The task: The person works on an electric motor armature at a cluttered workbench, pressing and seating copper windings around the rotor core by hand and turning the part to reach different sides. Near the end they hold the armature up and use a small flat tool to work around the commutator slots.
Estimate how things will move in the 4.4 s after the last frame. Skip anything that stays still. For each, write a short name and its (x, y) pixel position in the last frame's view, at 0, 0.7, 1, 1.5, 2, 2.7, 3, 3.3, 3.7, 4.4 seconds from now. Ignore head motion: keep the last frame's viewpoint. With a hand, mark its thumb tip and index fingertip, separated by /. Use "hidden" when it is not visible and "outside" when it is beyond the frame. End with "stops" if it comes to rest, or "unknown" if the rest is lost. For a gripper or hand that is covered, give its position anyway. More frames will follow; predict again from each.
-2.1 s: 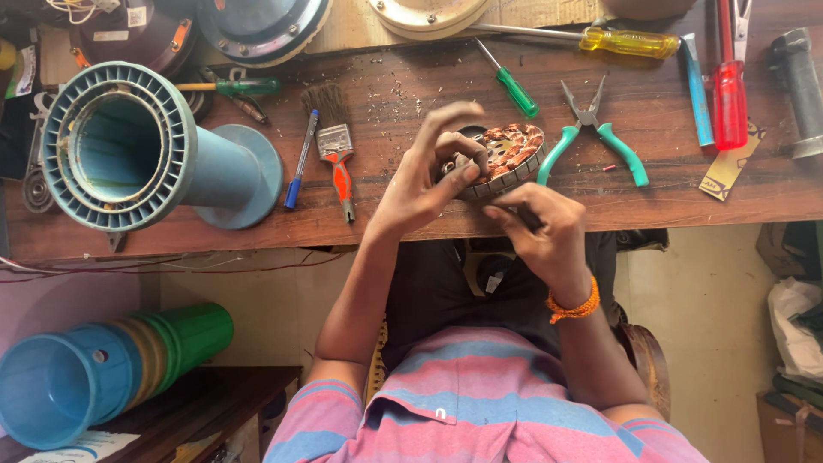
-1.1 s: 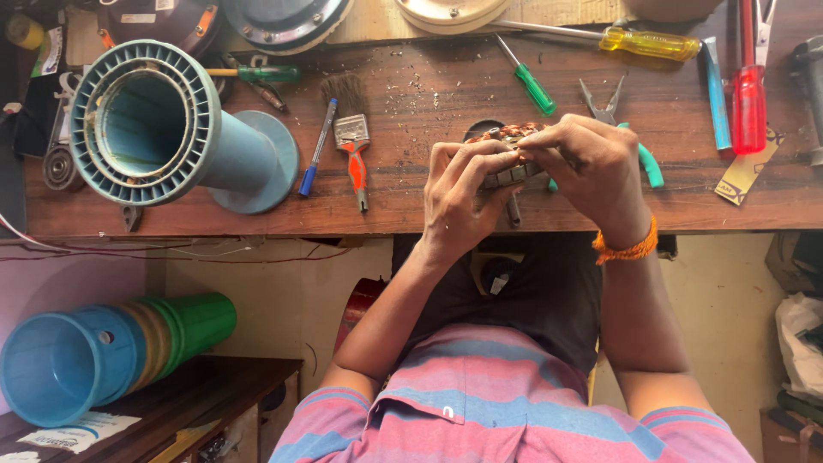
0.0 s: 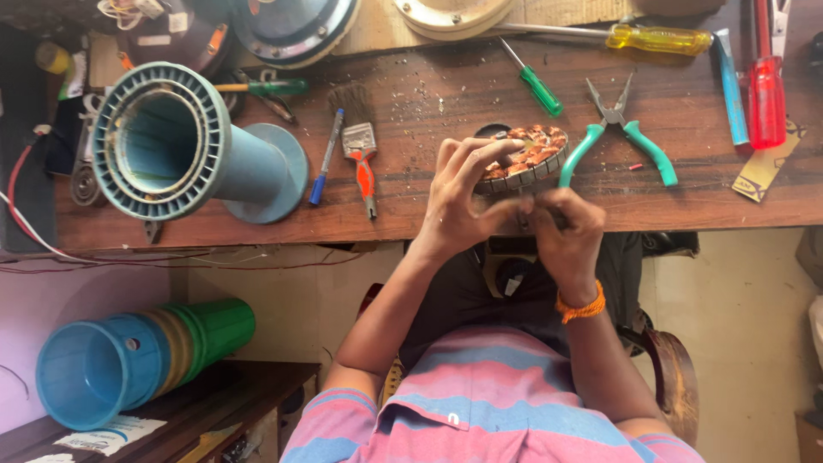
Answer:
left hand: (525, 200)/(517, 151) (515, 193)/(513, 158) (517, 160)/(465, 73) (496, 169)/(492, 90) (524, 196)/(518, 157) (529, 193)/(510, 149) (529, 154)/(464, 68) (506, 158)/(470, 65) (511, 195)/(518, 138) (525, 192)/(521, 159)
right hand: (535, 205)/(535, 205) (528, 156)/(532, 144) (505, 127)/(522, 118) (507, 202)/(516, 196) (550, 199)/(557, 196) (533, 147)/(531, 137) (520, 125)/(534, 117) (522, 163)/(538, 152) (525, 208)/(530, 210) (548, 168)/(553, 160)

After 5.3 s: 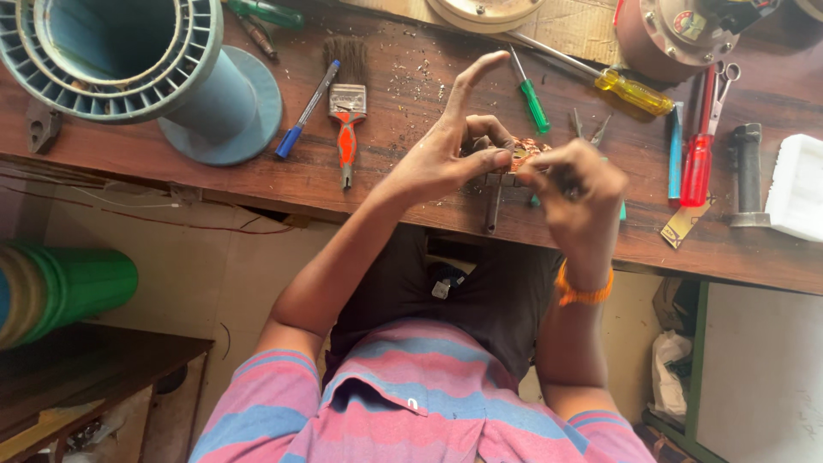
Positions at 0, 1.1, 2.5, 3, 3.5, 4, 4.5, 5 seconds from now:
left hand: (514, 159)/(501, 57) (510, 194)/(516, 161) (515, 198)/(532, 164) (519, 196)/(529, 163) (523, 158)/(512, 70) (507, 190)/(529, 144) (516, 202)/(529, 170) (523, 207)/(520, 140)
right hand: (519, 168)/(535, 164) (529, 162)/(542, 157) (544, 193)/(557, 191) (543, 171)/(552, 165) (527, 136)/(547, 134) (509, 211)/(513, 214) (552, 192)/(563, 186) (532, 157)/(545, 155)

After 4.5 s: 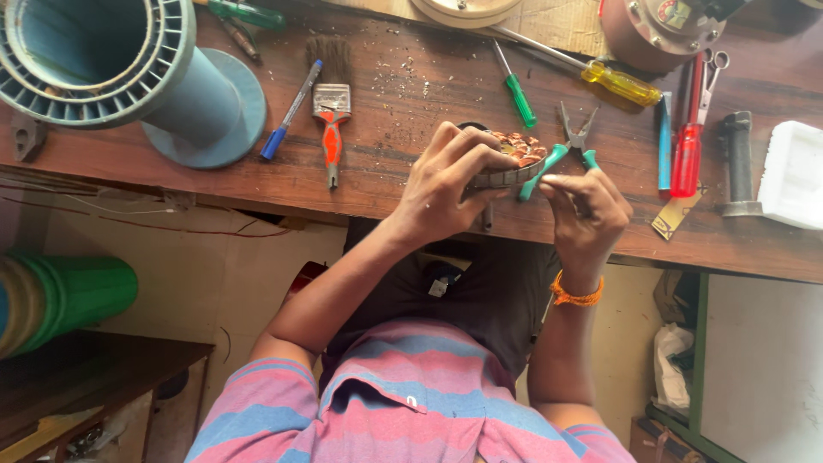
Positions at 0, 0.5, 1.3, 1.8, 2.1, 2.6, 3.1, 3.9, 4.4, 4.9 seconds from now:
left hand: (502, 194)/(514, 160) (509, 198)/(502, 130) (491, 178)/(512, 135) (501, 193)/(511, 158) (503, 194)/(509, 159) (506, 164)/(491, 65) (490, 190)/(510, 143) (501, 195)/(509, 157) (507, 160)/(489, 61) (484, 185)/(513, 140)
right hand: (540, 183)/(550, 176) (517, 148)/(530, 145) (483, 207)/(488, 213) (542, 184)/(554, 177) (526, 154)/(531, 149) (510, 132)/(533, 132) (488, 207)/(495, 211) (523, 150)/(527, 142) (514, 135)/(533, 133) (486, 210)/(493, 213)

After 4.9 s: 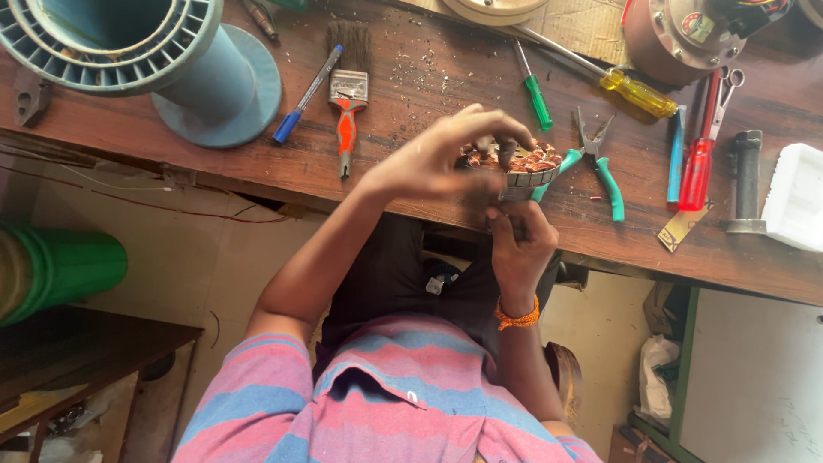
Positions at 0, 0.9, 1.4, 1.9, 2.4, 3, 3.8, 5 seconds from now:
left hand: (495, 183)/(529, 140) (513, 191)/(522, 157) (517, 192)/(522, 155) (518, 158)/(511, 59) (504, 203)/(530, 146) (511, 191)/(523, 157) (514, 165)/(511, 58) (507, 195)/(522, 158)
right hand: (493, 208)/(500, 212) (536, 161)/(551, 159) (530, 144)/(539, 137) (532, 147)/(551, 149) (506, 203)/(511, 208) (542, 170)/(549, 165) (532, 154)/(549, 155) (540, 164)/(552, 161)

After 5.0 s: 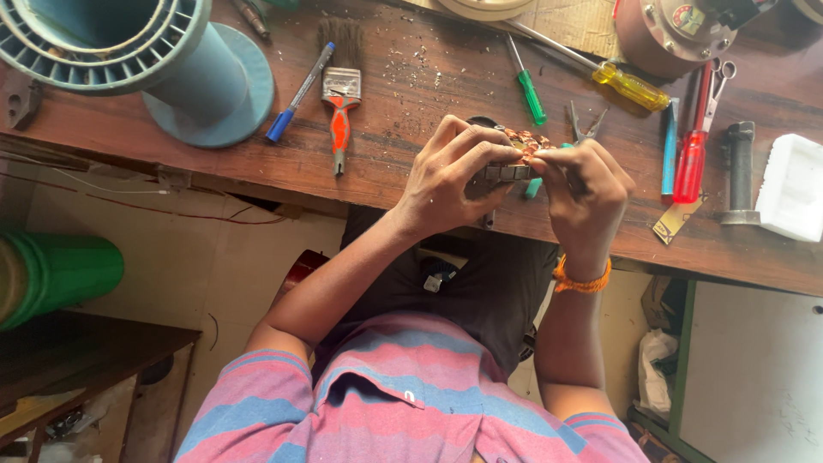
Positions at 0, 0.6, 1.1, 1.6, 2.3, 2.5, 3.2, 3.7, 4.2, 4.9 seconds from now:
left hand: (503, 189)/(516, 152) (518, 158)/(506, 60) (503, 162)/(531, 114) (515, 190)/(530, 148) (512, 192)/(521, 148) (512, 145)/(502, 94) (504, 157)/(518, 133) (518, 190)/(532, 155) (515, 187)/(525, 156) (509, 161)/(517, 74)
right hand: (535, 158)/(547, 154) (528, 123)/(544, 120) (501, 192)/(512, 191) (536, 182)/(546, 184) (534, 138)/(541, 136) (530, 127)/(544, 124) (498, 194)/(509, 202) (535, 186)/(545, 182) (534, 159)/(543, 155) (518, 177)/(535, 172)

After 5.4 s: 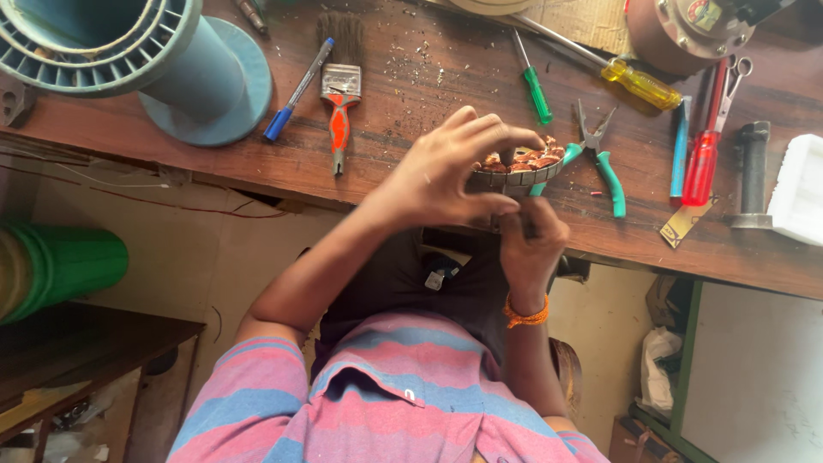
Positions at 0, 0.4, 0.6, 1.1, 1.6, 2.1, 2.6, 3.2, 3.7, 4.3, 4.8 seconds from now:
left hand: (505, 203)/(529, 143) (509, 192)/(522, 156) (506, 192)/(518, 155) (523, 155)/(503, 52) (503, 156)/(527, 124) (517, 194)/(534, 158) (515, 192)/(528, 155) (510, 155)/(507, 60) (507, 200)/(528, 136) (507, 197)/(518, 141) (508, 201)/(514, 154)
right hand: (508, 206)/(515, 212) (544, 189)/(556, 183) (533, 173)/(544, 171) (524, 120)/(547, 121) (496, 195)/(510, 195) (528, 198)/(540, 199) (538, 156)/(542, 149) (524, 165)/(536, 159) (507, 207)/(509, 208) (545, 169)/(555, 162) (532, 146)/(533, 133)

